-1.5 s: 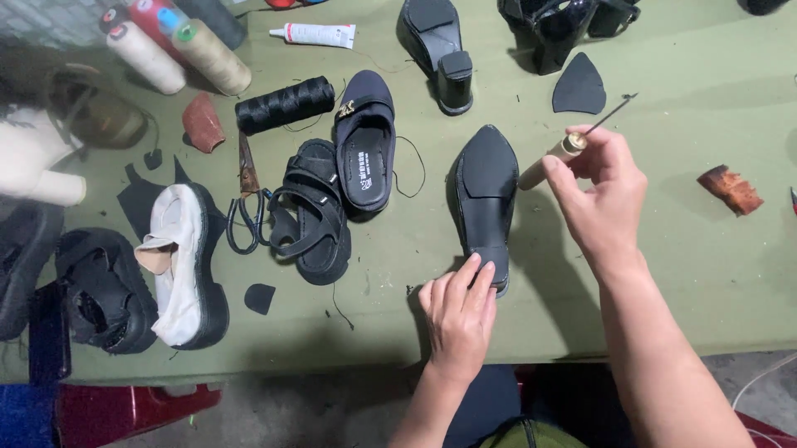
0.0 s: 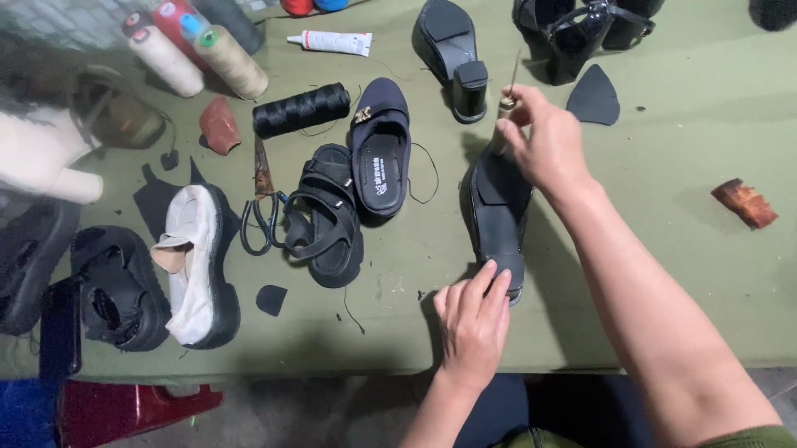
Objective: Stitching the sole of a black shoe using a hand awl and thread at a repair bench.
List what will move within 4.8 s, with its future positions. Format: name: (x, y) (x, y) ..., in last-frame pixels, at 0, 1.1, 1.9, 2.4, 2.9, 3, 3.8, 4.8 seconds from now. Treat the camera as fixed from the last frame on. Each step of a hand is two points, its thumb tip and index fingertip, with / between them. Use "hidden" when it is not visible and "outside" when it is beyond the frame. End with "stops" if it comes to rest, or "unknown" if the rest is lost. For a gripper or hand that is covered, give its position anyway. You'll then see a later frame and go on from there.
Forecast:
wooden-handled awl: (507, 109) (557, 219) (523, 253) (557, 231) (564, 237) (549, 243) (519, 235) (560, 243)
left hand: (496, 289)/(504, 274) (506, 296)/(493, 267) (519, 295)/(482, 262) (518, 294)/(483, 264) (517, 296)/(484, 263) (516, 296)/(485, 263) (513, 298)/(484, 264) (528, 293)/(489, 262)
right hand: (501, 122)/(508, 90) (544, 232)/(564, 197) (515, 267)/(525, 232) (542, 248)/(560, 215) (552, 252)/(572, 217) (540, 256)/(555, 220) (515, 249)/(526, 215) (547, 260)/(567, 226)

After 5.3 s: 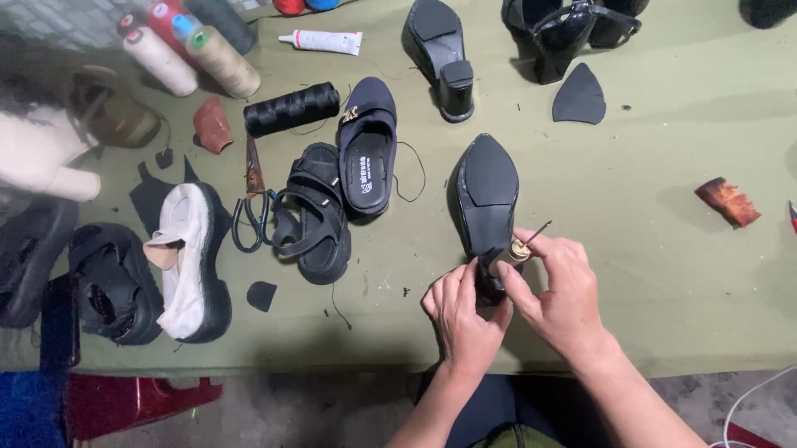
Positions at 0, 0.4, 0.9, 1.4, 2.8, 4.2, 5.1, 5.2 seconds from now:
wooden-handled awl: (518, 253) (565, 238) (551, 232) (547, 243) (547, 256) (563, 254) (546, 254) (544, 253)
left hand: (511, 292)/(476, 261) (509, 293)/(475, 263) (509, 293)/(475, 262) (511, 290)/(475, 260) (514, 300)/(472, 258) (511, 292)/(478, 256) (504, 315)/(467, 279) (505, 322)/(469, 286)
right hand: (505, 264)/(520, 235) (554, 250)/(578, 218) (543, 242)/(562, 215) (537, 255)/(555, 228) (541, 269)/(558, 234) (555, 268)/(574, 236) (539, 268)/(555, 236) (534, 268)/(550, 237)

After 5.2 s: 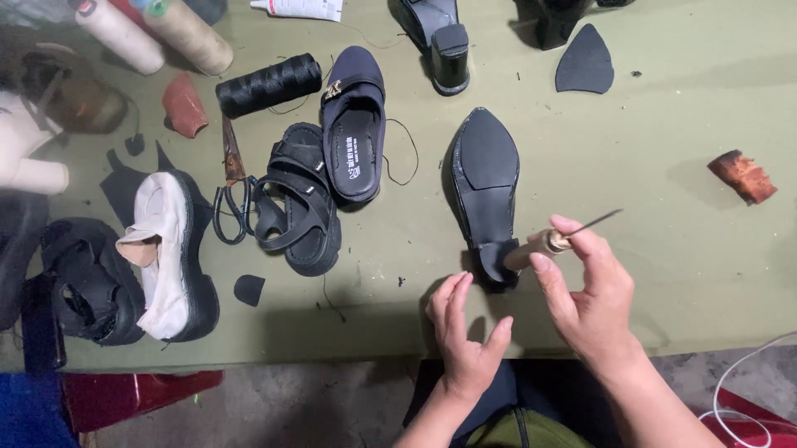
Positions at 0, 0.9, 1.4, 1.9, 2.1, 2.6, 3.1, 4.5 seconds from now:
wooden-handled awl: (548, 243) (578, 227) (576, 203) (517, 116) (472, 141) (498, 87) (496, 70) (551, 127)
left hand: (506, 315)/(467, 278) (516, 312)/(480, 283) (520, 286)/(513, 268) (514, 288)/(508, 268) (512, 287)/(506, 267) (513, 290)/(507, 269) (508, 289)/(504, 272) (517, 296)/(505, 276)
right hand: (537, 259)/(554, 225) (566, 239)/(588, 204) (570, 205)/(585, 185) (509, 122)/(522, 94) (467, 148)/(479, 125) (485, 91)/(504, 77) (487, 74)/(504, 57) (542, 131)/(557, 113)

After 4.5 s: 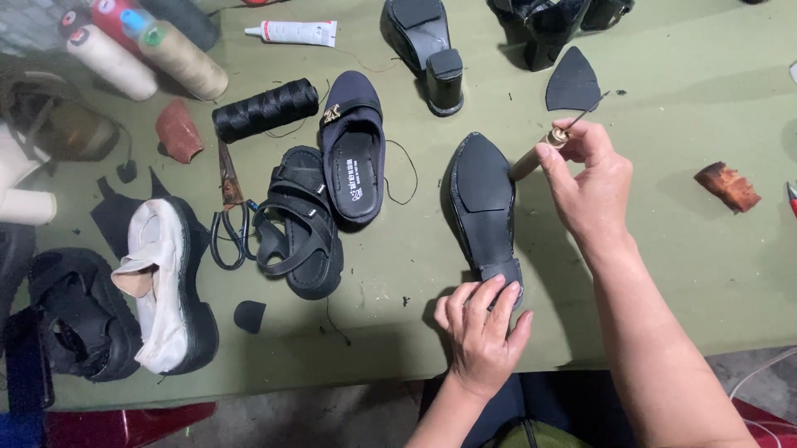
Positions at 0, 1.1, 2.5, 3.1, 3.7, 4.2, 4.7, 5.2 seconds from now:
wooden-handled awl: (552, 142) (507, 174) (493, 99) (539, 155) (524, 208) (528, 194) (529, 193) (521, 168)
right hand: (543, 146)/(557, 128) (502, 181)/(513, 158) (489, 101)/(498, 82) (531, 159)/(540, 137) (517, 214)/(526, 192) (521, 201)/(530, 178) (525, 199)/(533, 176) (508, 178)/(517, 154)

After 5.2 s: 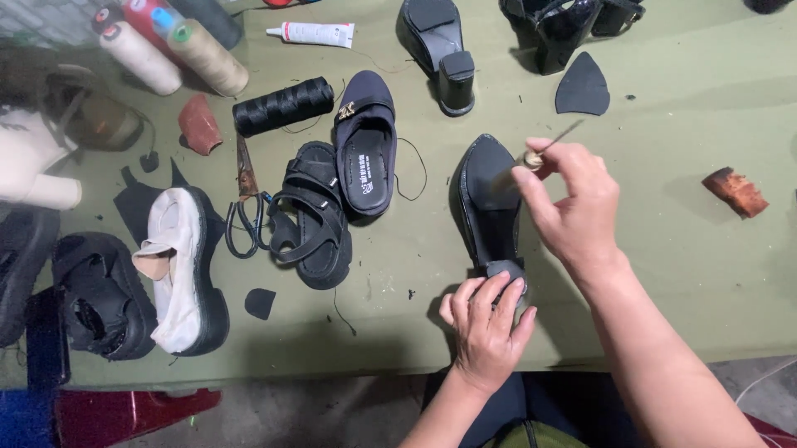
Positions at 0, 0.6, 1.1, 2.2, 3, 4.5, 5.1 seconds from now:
wooden-handled awl: (528, 164) (504, 116) (499, 73) (492, 160) (529, 109) (531, 182) (606, 193)
right hand: (515, 173)/(525, 151) (505, 120)/(515, 103) (506, 78)/(512, 59) (494, 169)/(508, 151) (528, 108)/(537, 86) (529, 183)/(541, 159) (608, 178)/(622, 159)

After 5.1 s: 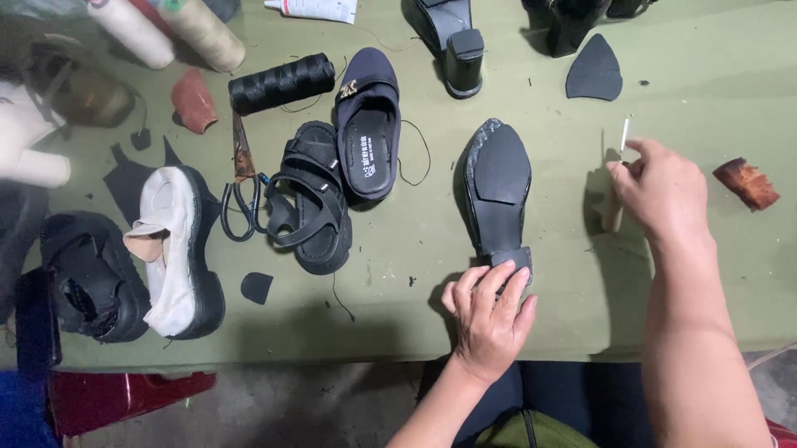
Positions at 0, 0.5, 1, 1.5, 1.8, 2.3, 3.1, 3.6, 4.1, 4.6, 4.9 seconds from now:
wooden-handled awl: (615, 180) (632, 175) (632, 175) (632, 175) (632, 175) (632, 175) (632, 175) (632, 175) (632, 175) (641, 173) (622, 184)
black pointed rubber sole patch: (502, 167) (499, 164) (496, 162) (493, 152) (492, 152) (494, 144) (495, 159) stops
left hand: (531, 291)/(525, 273) (529, 293)/(523, 274) (528, 292)/(522, 273) (528, 292)/(521, 272) (528, 292)/(522, 273) (528, 292)/(523, 272) (529, 291)/(523, 272) (528, 293)/(521, 272) (525, 290)/(479, 252) stops
right hand: (616, 166)/(630, 146) (508, 202)/(517, 170) (508, 199)/(503, 179) (506, 178)/(496, 178) (506, 174)/(496, 177) (509, 165)/(500, 167) (499, 190)/(491, 192) (518, 199)/(517, 188) (562, 253)/(563, 242) (631, 194)/(648, 166) (615, 205)/(632, 174)

